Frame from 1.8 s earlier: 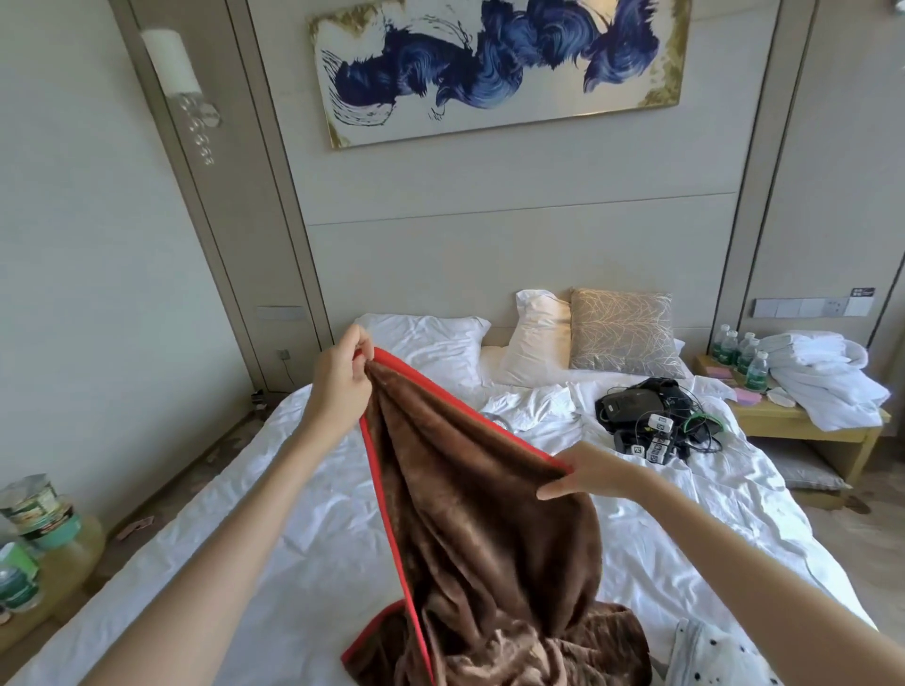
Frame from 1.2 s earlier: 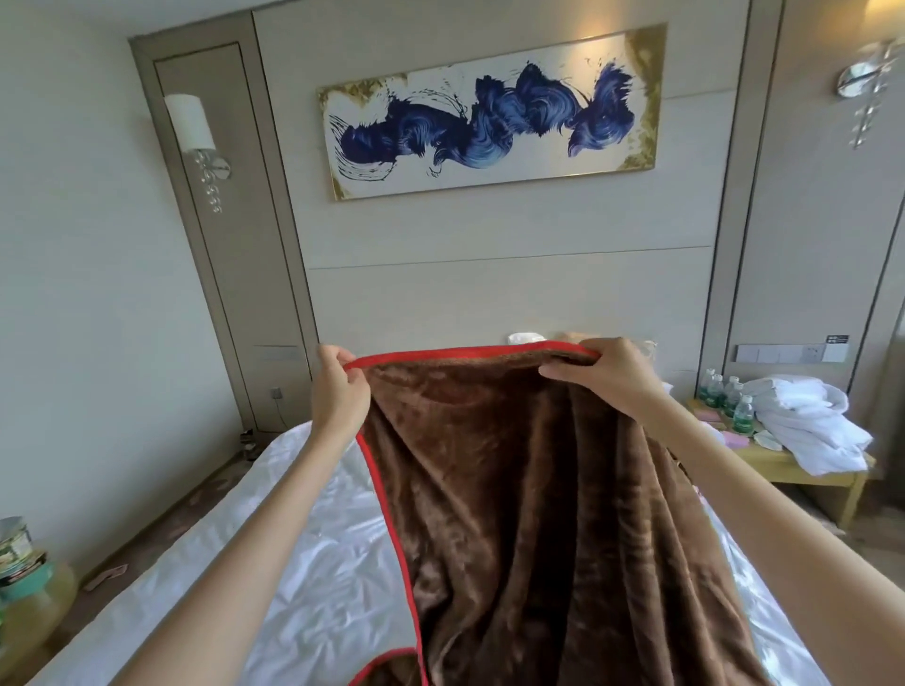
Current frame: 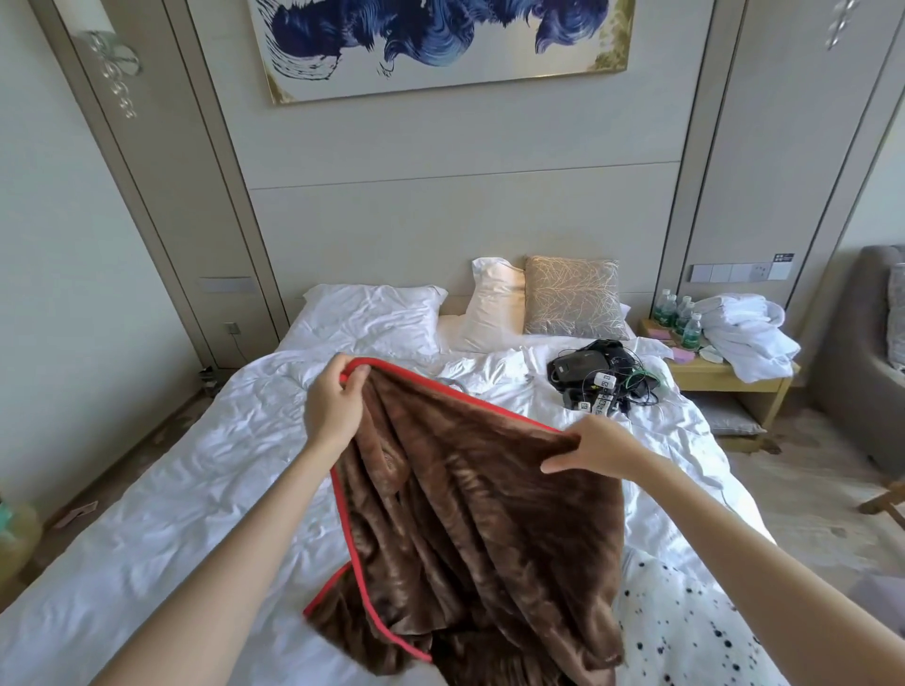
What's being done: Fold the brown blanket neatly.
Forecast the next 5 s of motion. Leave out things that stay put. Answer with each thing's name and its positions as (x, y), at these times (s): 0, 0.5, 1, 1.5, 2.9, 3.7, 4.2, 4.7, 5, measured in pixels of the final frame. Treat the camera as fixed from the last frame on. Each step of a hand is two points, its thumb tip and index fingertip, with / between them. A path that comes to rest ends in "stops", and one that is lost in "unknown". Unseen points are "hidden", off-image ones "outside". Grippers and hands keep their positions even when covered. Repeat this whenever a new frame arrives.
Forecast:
brown blanket with red trim and Minnie Mouse plush: (481, 537) (454, 524) (464, 521) (464, 532) (480, 429) outside outside outside outside
left hand: (361, 364)/(360, 376) (293, 384)/(299, 392) (296, 403)/(302, 413) (299, 401)/(300, 417) (273, 123)/(273, 146) (399, 525)/(392, 521) (439, 506)/(425, 495) (450, 507)/(436, 494) (414, 502)/(398, 492)
right hand: (542, 469)/(586, 460) (619, 483)/(633, 444) (668, 411)/(670, 396) (602, 387)/(597, 403) outside/(680, 30) (503, 513)/(504, 514) (460, 526)/(466, 523) (448, 511)/(467, 503) (435, 530)/(445, 511)

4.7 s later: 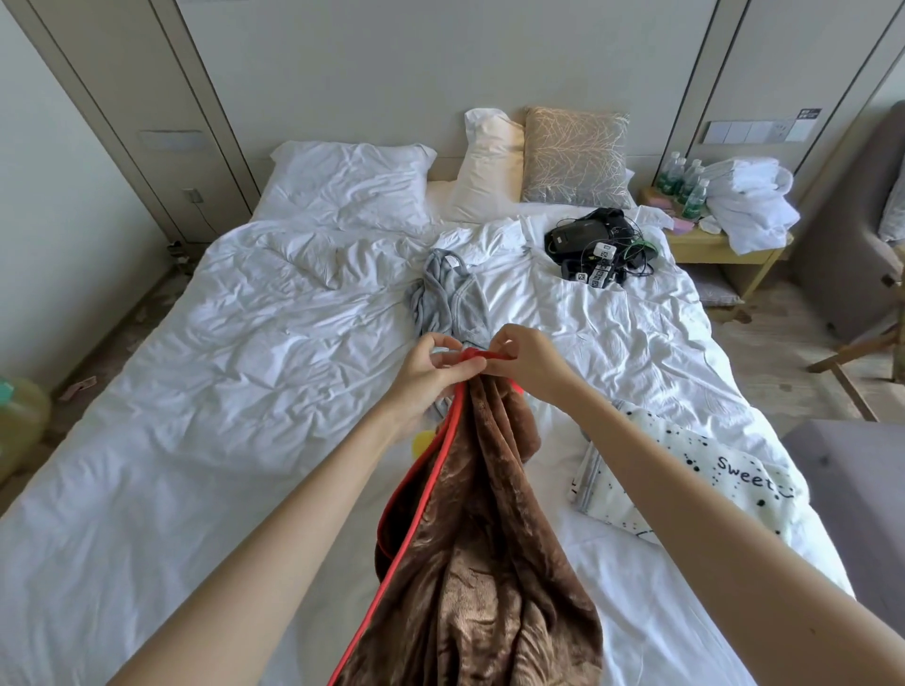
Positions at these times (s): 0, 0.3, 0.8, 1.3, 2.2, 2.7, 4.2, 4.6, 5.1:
brown blanket with red trim and Minnie Mouse plush: (474, 552) (464, 545) (415, 501) (420, 498) (425, 630) outside hidden hidden hidden
left hand: (481, 360)/(465, 350) (444, 357)/(430, 348) (308, 309)/(299, 307) (278, 361)/(289, 338) (193, 490)/(204, 448) unknown
right hand: (476, 366)/(493, 359) (466, 382)/(474, 366) (529, 454)/(536, 429) (563, 376)/(575, 372) (638, 557)/(638, 534) unknown

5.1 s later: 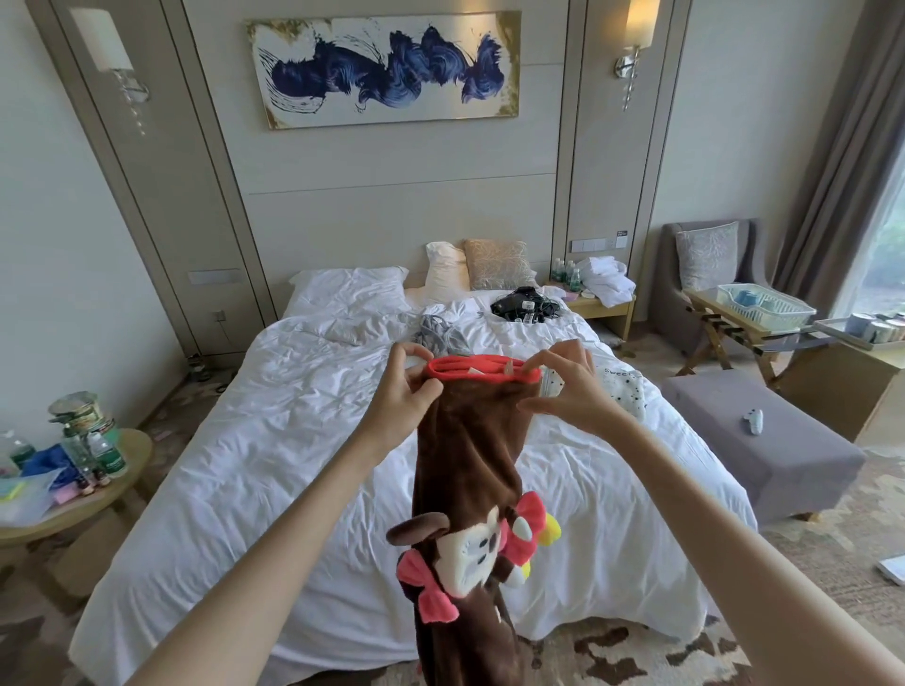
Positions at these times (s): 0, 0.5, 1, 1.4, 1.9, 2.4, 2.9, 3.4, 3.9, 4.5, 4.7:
brown blanket with red trim and Minnie Mouse plush: (471, 502) (440, 505) (436, 438) (435, 340) (414, 243) (412, 214) (427, 365) (433, 417) (438, 442) stops
left hand: (434, 386)/(429, 364) (390, 380)/(393, 362) (336, 294)/(356, 285) (348, 183)/(361, 181) (377, 109)/(382, 111) (373, 146)/(377, 141) (388, 333)/(390, 335) (387, 444)/(399, 434) (399, 499)/(409, 489) (406, 391)/(409, 393) (409, 377)/(412, 378)
right hand: (519, 410)/(522, 379) (496, 420)/(531, 420) (467, 300)/(454, 301) (454, 167)/(447, 174) (437, 99)/(443, 104) (435, 144)/(439, 131) (443, 339)/(441, 328) (459, 431)/(450, 423) (475, 490)/(468, 479) (444, 387)/(442, 386) (444, 370)/(440, 369)

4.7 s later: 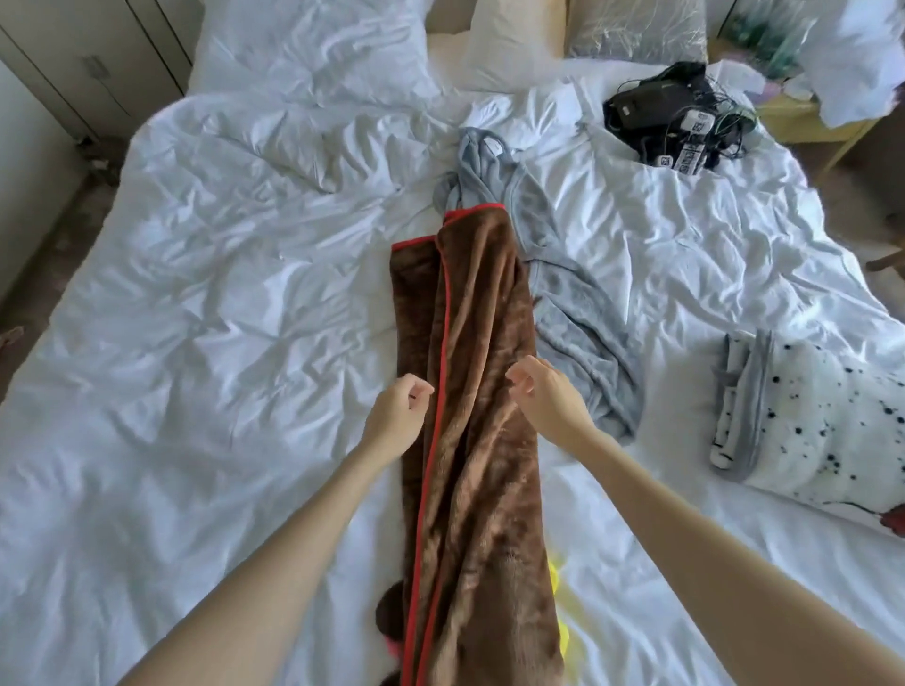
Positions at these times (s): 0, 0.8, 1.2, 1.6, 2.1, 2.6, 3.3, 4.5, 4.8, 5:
brown blanket with red trim and Minnie Mouse plush: (478, 453) (470, 362) (469, 360) (468, 355) (472, 366) (471, 351) (471, 351) (467, 363) stops
left hand: (426, 391)/(433, 395) (469, 244)/(469, 228) (453, 238)/(450, 237) (484, 248)/(465, 227) (498, 254)/(482, 241) (461, 238)/(465, 216) (470, 231)/(468, 205) (387, 253)/(389, 262) (365, 253)/(369, 262) (374, 253)/(375, 266)
right hand: (519, 386)/(509, 378) (503, 234)/(493, 196) (498, 235)/(489, 204) (507, 231)/(503, 218) (520, 251)/(521, 241) (496, 208)/(496, 208) (509, 222)/(518, 223) (512, 231)/(504, 217) (525, 241)/(512, 234) (505, 268)/(484, 249)

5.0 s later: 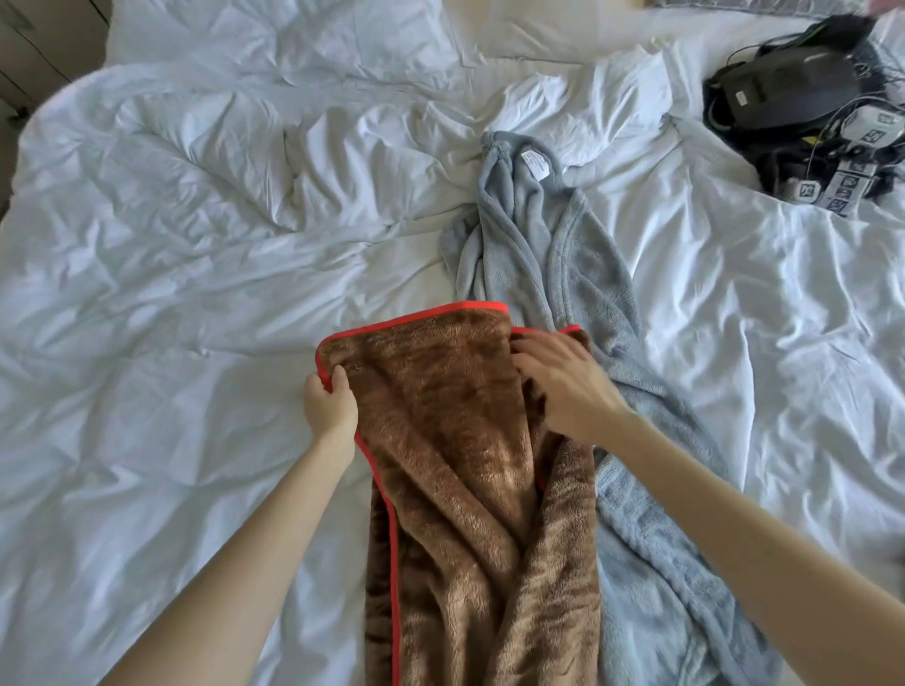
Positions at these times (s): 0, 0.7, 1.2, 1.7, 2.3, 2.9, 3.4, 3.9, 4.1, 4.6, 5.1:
brown blanket with red trim and Minnie Mouse plush: (478, 495) (484, 539) (462, 546) (456, 517) (469, 503) (462, 499) (465, 499) (461, 512) (465, 581) outside outside
left hand: (337, 366)/(341, 380) (412, 385)/(354, 357) (397, 370)/(404, 370) (361, 368)/(364, 372) (408, 340)/(405, 343) (390, 361)/(390, 366) (414, 355)/(398, 357) (388, 317)/(420, 340) (385, 404)/(403, 405) outside outside
right hand: (552, 403)/(517, 366) (635, 385)/(613, 374) (446, 324)/(455, 279) (474, 349)/(472, 314) (549, 320)/(558, 326) (486, 330)/(508, 315) (537, 331)/(562, 331) (522, 327)/(526, 317) (547, 416)/(538, 385) outside outside

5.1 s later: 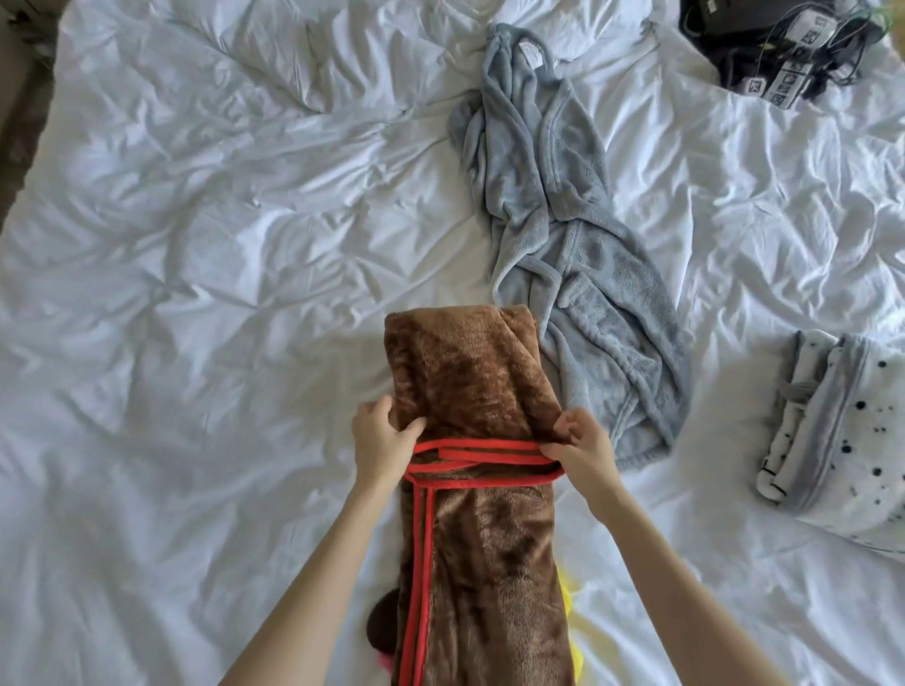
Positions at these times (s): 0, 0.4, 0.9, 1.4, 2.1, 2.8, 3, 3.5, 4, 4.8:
brown blanket with red trim and Minnie Mouse plush: (478, 495) (476, 494) (479, 506) (479, 545) (481, 583) (485, 635) (484, 599) (481, 546) (473, 536) (468, 380)
left hand: (422, 419)/(406, 421) (426, 422)/(414, 409) (436, 436)/(417, 422) (406, 538)/(390, 534) outside outside outside/(399, 685) outside/(456, 650) (432, 618)/(445, 592) (421, 333)/(424, 338)
right hand: (548, 454)/(560, 437) (545, 391)/(558, 372) (513, 426)/(529, 416) (544, 573)/(563, 570) outside outside outside/(588, 673) outside/(508, 649) (535, 652)/(526, 606) (513, 273)/(526, 281)

